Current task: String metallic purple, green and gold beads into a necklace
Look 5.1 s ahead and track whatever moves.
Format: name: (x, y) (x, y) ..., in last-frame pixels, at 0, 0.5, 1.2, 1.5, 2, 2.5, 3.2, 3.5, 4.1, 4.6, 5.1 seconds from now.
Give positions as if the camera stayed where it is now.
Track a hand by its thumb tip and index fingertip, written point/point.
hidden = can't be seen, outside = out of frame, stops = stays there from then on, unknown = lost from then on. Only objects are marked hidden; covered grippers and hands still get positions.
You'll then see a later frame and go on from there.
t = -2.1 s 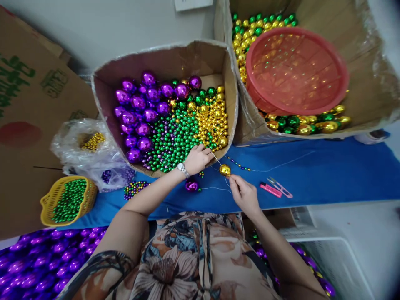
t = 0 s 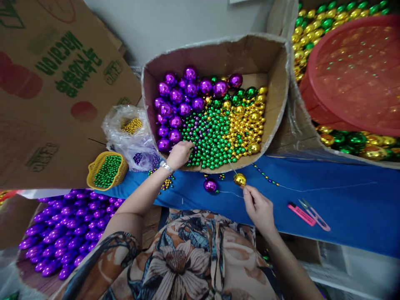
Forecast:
long beading needle: (236, 172) (232, 174) (223, 169) (223, 169) (231, 169) (239, 170) (236, 158) (233, 160) (232, 170) (234, 175) (234, 176)
medium gold bead: (240, 180) (236, 181) (230, 179) (231, 179) (235, 176) (241, 174) (244, 173) (242, 173) (234, 175) (237, 179) (237, 180)
small purple bead: hidden hidden (212, 156) (213, 155) (229, 164) (237, 167) (239, 164) (237, 164) (230, 167) (233, 173) (233, 174)
medium green bead: hidden hidden hidden hidden hidden hidden (230, 142) (225, 145) (225, 157) (226, 162) (226, 163)
left hand: (191, 150)/(194, 149) (196, 148)/(199, 142) (213, 155)/(216, 154) (213, 155)/(214, 155) (225, 155)/(228, 154) (249, 98)/(244, 100) (233, 145)/(233, 135) (228, 150)/(228, 137) (230, 160)/(228, 148) (233, 170)/(229, 154) (233, 174)/(229, 156)
right hand: (245, 191)/(240, 189) (241, 193)/(237, 190) (238, 190)/(234, 187) (238, 191)/(234, 188) (242, 188)/(237, 184) (249, 187)/(243, 184) (250, 186)/(245, 180) (249, 186)/(244, 181) (242, 188)/(237, 183) (243, 189)/(239, 189) (242, 191)/(239, 190)

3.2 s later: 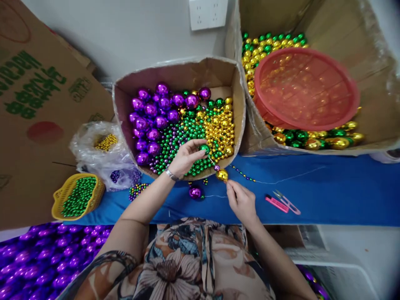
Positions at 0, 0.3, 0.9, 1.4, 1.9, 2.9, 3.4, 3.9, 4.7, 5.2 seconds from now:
long beading needle: (214, 163) (212, 165) (212, 175) (214, 179) (215, 180) (223, 175) (223, 174) (227, 174) (220, 175) (221, 179)
medium gold bead: (223, 176) (221, 176) (215, 179) (218, 183) (218, 184) (226, 183) (226, 181) (231, 183) (225, 184) (225, 186)
small purple bead: (217, 168) (216, 169) (210, 172) (213, 177) (213, 178) (223, 176) (223, 175) (227, 176) (221, 177) (221, 180)
medium green bead: (204, 149) (201, 153) (202, 164) (203, 168) (204, 170) (220, 167) (219, 165) (224, 166) (216, 168) (217, 173)
left hand: (207, 152)/(207, 143) (204, 157)/(203, 145) (207, 166)/(204, 155) (210, 175)/(205, 160) (211, 179)/(205, 163) (211, 147)/(213, 148) (211, 147)/(213, 145) (219, 149)/(220, 149) (211, 155)/(210, 152) (215, 167)/(214, 164)
right hand: (229, 187)/(224, 183) (228, 188)/(224, 184) (223, 191)/(217, 186) (224, 191)/(221, 192) (223, 193)/(220, 192) (229, 191)/(231, 182) (231, 190)/(233, 180) (234, 192)/(236, 181) (231, 193)/(231, 182) (229, 193)/(229, 183)

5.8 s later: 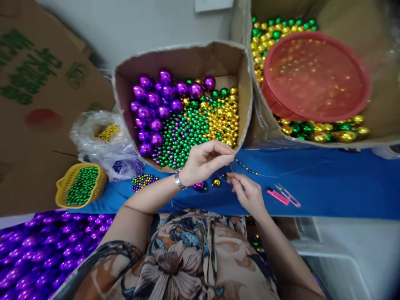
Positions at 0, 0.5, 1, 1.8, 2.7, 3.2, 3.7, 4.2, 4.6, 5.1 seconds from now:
long beading needle: (231, 168) (224, 170) (213, 167) (220, 172) (222, 175) (220, 175) (209, 164) (211, 166) (235, 171) (243, 168)
medium green bead: (222, 175) (223, 183) stops
large purple bead: hidden hidden (198, 144) (210, 160) (220, 172) (217, 173) (216, 173) (217, 173) (238, 176) (243, 177)
small green bead: hidden hidden hidden hidden hidden hidden (199, 152) (206, 157) (235, 168) hidden
left hand: (234, 160)/(233, 159) (164, 144)/(159, 134) (195, 141)/(198, 135) (211, 166)/(209, 150) (169, 150)/(170, 146) (178, 147)/(179, 142) (199, 151)/(200, 149) (206, 157)/(206, 154) (233, 172)/(231, 167) (242, 173)/(243, 172)
right hand: (234, 180)/(227, 173) (228, 183)/(222, 180) (223, 184)/(217, 179) (225, 184)/(220, 178) (227, 186)/(223, 182) (225, 186)/(220, 182) (225, 185)/(221, 182) (227, 184)/(222, 181) (237, 186)/(236, 187) (246, 182)/(244, 175)

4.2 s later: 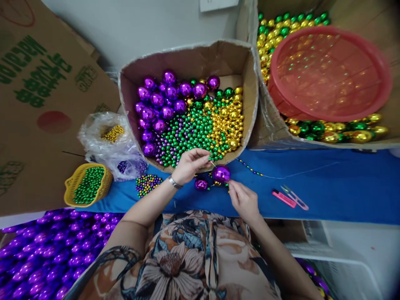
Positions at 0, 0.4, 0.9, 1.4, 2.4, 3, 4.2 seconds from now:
long beading needle: (215, 167) (240, 172) (248, 169) (258, 166) (326, 159) (236, 164) (224, 171)
medium green bead: (227, 184) (227, 184) (227, 184) (235, 186) hidden (198, 192) (198, 192)
large purple bead: (221, 174) (242, 178) (246, 178) (245, 184) (221, 194) (213, 198) (213, 198)
small green bead: (210, 158) (239, 169) hidden hidden hidden (228, 190) (228, 190)
medium gold bead: hidden hidden hidden hidden hidden (226, 145) (212, 157)
left hand: (210, 158)/(209, 154) (238, 174)/(236, 169) (247, 174)/(248, 174) (253, 197)/(258, 176) (231, 190)/(226, 182) (234, 139)/(233, 137) (219, 159)/(212, 152)
right hand: (231, 186)/(226, 183) (242, 188)/(241, 189) (251, 184)/(249, 177) (255, 185)/(246, 179) (305, 172)/(302, 160) (246, 185)/(241, 178) (233, 183)/(228, 179)

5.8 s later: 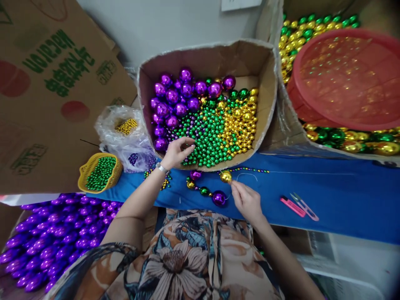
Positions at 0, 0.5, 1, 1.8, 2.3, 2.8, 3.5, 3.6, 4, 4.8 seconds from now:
long beading needle: (222, 173) (221, 167) (229, 162) (242, 166) (240, 157) (239, 163) (239, 174) (239, 173) (237, 174) (236, 176)
medium gold bead: (226, 176) (229, 176) (238, 173) (246, 173) (248, 172) (246, 175) (243, 179) (241, 179) (240, 180) (239, 182)
small purple bead: hidden (213, 154) (232, 167) (242, 165) (244, 165) (241, 167) (238, 172) (237, 171) (235, 173) (234, 174)
medium green bead: hidden hidden hidden hidden (235, 138) (237, 151) (235, 163) (233, 163) (231, 164) (230, 165)
left hand: (195, 147)/(195, 145) (211, 154)/(213, 151) (229, 139)/(231, 138) (242, 98)/(243, 91) (235, 133)/(237, 131) (241, 153)/(243, 144) (240, 170)/(238, 154) (239, 168)/(236, 154) (236, 167)/(233, 155) (235, 169)/(233, 158)
right hand: (233, 187)/(229, 183) (237, 188)/(232, 183) (243, 185)/(238, 180) (253, 185)/(247, 180) (253, 187)/(249, 181) (252, 188)/(248, 183) (249, 190)/(242, 186) (248, 191)/(243, 187) (247, 191)/(241, 188) (245, 192)/(238, 189)

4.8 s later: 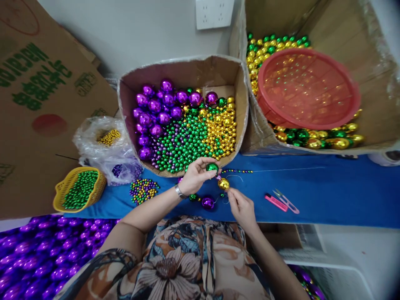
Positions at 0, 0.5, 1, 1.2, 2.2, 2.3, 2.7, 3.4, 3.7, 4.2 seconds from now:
long beading needle: (221, 179) (220, 179) (219, 180) (219, 181) (219, 181) (218, 181) (216, 172) (216, 173) (214, 173) (214, 180)
medium green bead: (212, 169) (212, 169) (211, 170) (213, 170) (210, 171) (210, 171) (200, 158) (201, 164) (202, 166) (203, 177)
left hand: (217, 173)/(215, 162) (216, 175)/(216, 163) (213, 174)/(216, 162) (215, 176)/(218, 163) (211, 177)/(213, 163) (211, 177)/(213, 164) (205, 166)/(204, 150) (201, 170)/(208, 158) (203, 173)/(212, 162) (206, 183)/(211, 174)
right hand: (230, 194)/(224, 192) (229, 194)/(223, 192) (228, 194)/(222, 194) (227, 194)/(221, 194) (227, 194)/(221, 194) (226, 194)/(220, 194) (231, 193)/(225, 192) (235, 190)/(232, 187) (234, 190)/(231, 186) (233, 187)/(227, 184)

